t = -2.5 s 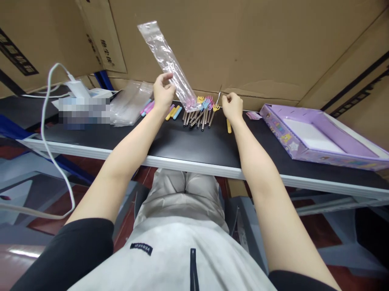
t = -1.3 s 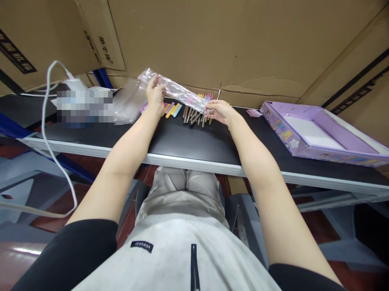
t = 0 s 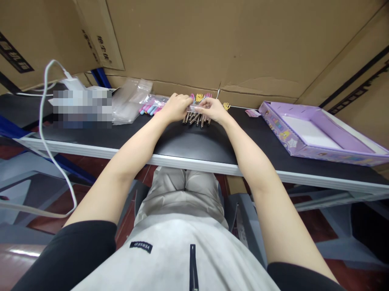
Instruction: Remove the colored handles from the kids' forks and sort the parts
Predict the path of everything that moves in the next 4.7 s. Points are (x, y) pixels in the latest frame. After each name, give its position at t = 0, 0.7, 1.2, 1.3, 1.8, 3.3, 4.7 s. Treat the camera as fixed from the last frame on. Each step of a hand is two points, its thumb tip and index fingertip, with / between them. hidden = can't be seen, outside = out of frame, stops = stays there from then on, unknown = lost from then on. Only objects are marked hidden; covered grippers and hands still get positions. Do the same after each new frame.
clear plastic sleeve bag: (164, 103) (159, 103) (159, 102) (159, 102) (158, 102) (182, 108) (182, 107)
yellow hand-shaped fork with yellow handle: (227, 111) (228, 117) (234, 110) (235, 104) (222, 110) (190, 109) (182, 107)
left hand: (185, 109)/(192, 108) (177, 108)/(182, 108) (177, 107)/(182, 107) (176, 106)/(181, 107) (174, 106)/(178, 106) (181, 110)/(183, 108) (180, 109)/(183, 109)
right hand: (189, 111)/(200, 107) (223, 119)/(228, 117) (237, 118)/(240, 112) (238, 112)/(241, 108) (219, 112)/(230, 115) (204, 116)/(206, 111) (192, 112)/(199, 108)

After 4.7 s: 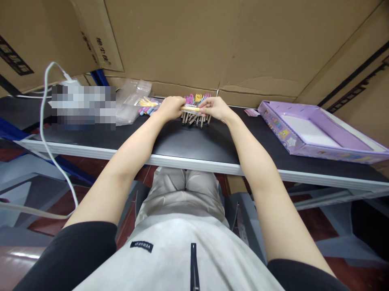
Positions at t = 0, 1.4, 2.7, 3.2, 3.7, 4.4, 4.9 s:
clear plastic sleeve bag: (181, 107) (190, 113) (225, 115) (228, 118) stops
yellow hand-shaped fork with yellow handle: (181, 107) (189, 111) (225, 116) stops
left hand: (180, 110)/(183, 109) (193, 111)/(200, 108) (151, 86)/(139, 76) unknown
right hand: (192, 112)/(198, 108) (191, 121)/(201, 120) (228, 123)/(225, 127) (227, 119)/(230, 125) (236, 117)/(236, 119) (237, 116)/(236, 119) (233, 118)/(235, 120)

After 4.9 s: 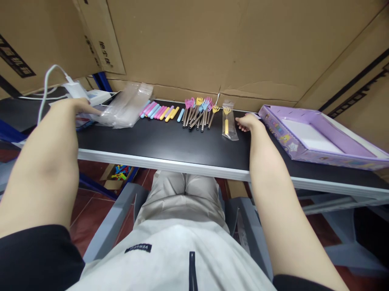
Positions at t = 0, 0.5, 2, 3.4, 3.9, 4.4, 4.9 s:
clear plastic sleeve bag: (229, 122) (229, 122) (220, 124) (222, 125) (208, 112) (180, 117) (180, 120)
yellow hand-shaped fork with yellow handle: (227, 121) (227, 121) (218, 121) (220, 125) (208, 112) (176, 117) (154, 123)
small pink-purple label card: hidden hidden (251, 115) (250, 101) (243, 97) (214, 104) (213, 105)
right hand: (234, 122)/(235, 123) (234, 121)/(235, 128) (255, 118)/(258, 116) (249, 106)/(244, 107) (239, 102)/(242, 101) (216, 108)/(219, 106) (215, 108)/(216, 106)

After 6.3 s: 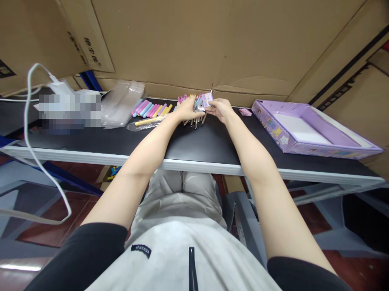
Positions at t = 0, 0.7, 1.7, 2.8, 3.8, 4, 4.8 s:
small pink-purple label card: (207, 99) (206, 104) (205, 103) (207, 103) (207, 106) stops

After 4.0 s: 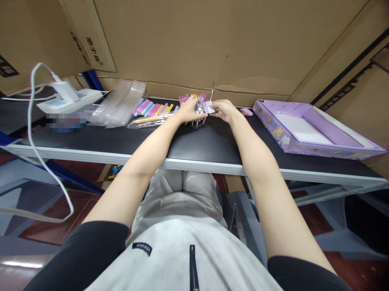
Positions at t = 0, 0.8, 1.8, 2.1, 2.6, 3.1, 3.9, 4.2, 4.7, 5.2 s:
clear plastic sleeve bag: (163, 119) (163, 118) (163, 118) (163, 119) (162, 118) (165, 118) (176, 112) (170, 80) (169, 89) (173, 96)
yellow hand-shaped fork with yellow handle: (163, 117) (163, 117) (163, 117) (163, 117) (162, 117) (166, 116) (174, 111) (169, 88) (174, 94) (177, 98)
small pink-purple label card: (208, 107) (208, 108) (203, 107) (202, 107) (201, 107) (203, 104) (203, 100) (170, 39) (146, 75) (152, 86)
left hand: (207, 118)/(202, 106) (206, 118)/(203, 107) (208, 118)/(203, 107) (208, 118)/(203, 106) (205, 116)/(201, 103) (203, 116)/(201, 102) (175, 112)/(174, 105) (171, 88)/(164, 85) (177, 92)/(167, 91) (180, 96)/(174, 95)
right hand: (208, 109)/(209, 104) (207, 110)/(207, 105) (206, 107)/(207, 106) (205, 105)/(208, 104) (204, 107)/(207, 104) (199, 92)/(204, 103) (203, 102)/(202, 98) (200, 97)/(200, 80) (182, 111)/(182, 100) (184, 104)/(184, 97)

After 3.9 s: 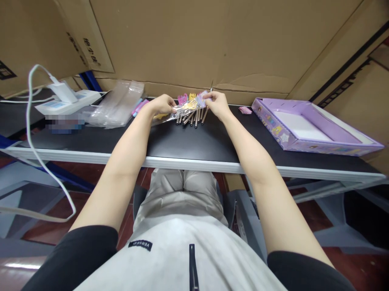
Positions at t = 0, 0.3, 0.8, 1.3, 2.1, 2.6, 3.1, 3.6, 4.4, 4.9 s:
clear plastic sleeve bag: (175, 112) (169, 80) (168, 89) (172, 96) (265, 78) (297, 119) (306, 122) (313, 125) stops
yellow hand-shaped fork with yellow handle: (174, 111) (168, 88) (173, 93) (176, 98) (268, 79) (299, 119) (308, 123) (315, 126) stops
small pink-purple label card: (202, 99) (168, 38) (144, 75) (151, 86) (239, 73) (282, 114) (289, 115) (295, 115) hidden hidden
left hand: (174, 111)/(174, 104) (170, 88)/(163, 85) (176, 92)/(166, 90) (179, 96)/(174, 95) (185, 102)/(184, 102) (187, 104)/(186, 105) (187, 105)/(186, 105) (189, 106)/(187, 106) (182, 104)/(181, 100) (176, 101)/(177, 96)
right hand: (203, 101)/(201, 97) (199, 96)/(199, 80) (181, 111)/(181, 99) (183, 104)/(183, 97) (277, 84)/(282, 76) (296, 118)/(298, 118) unknown

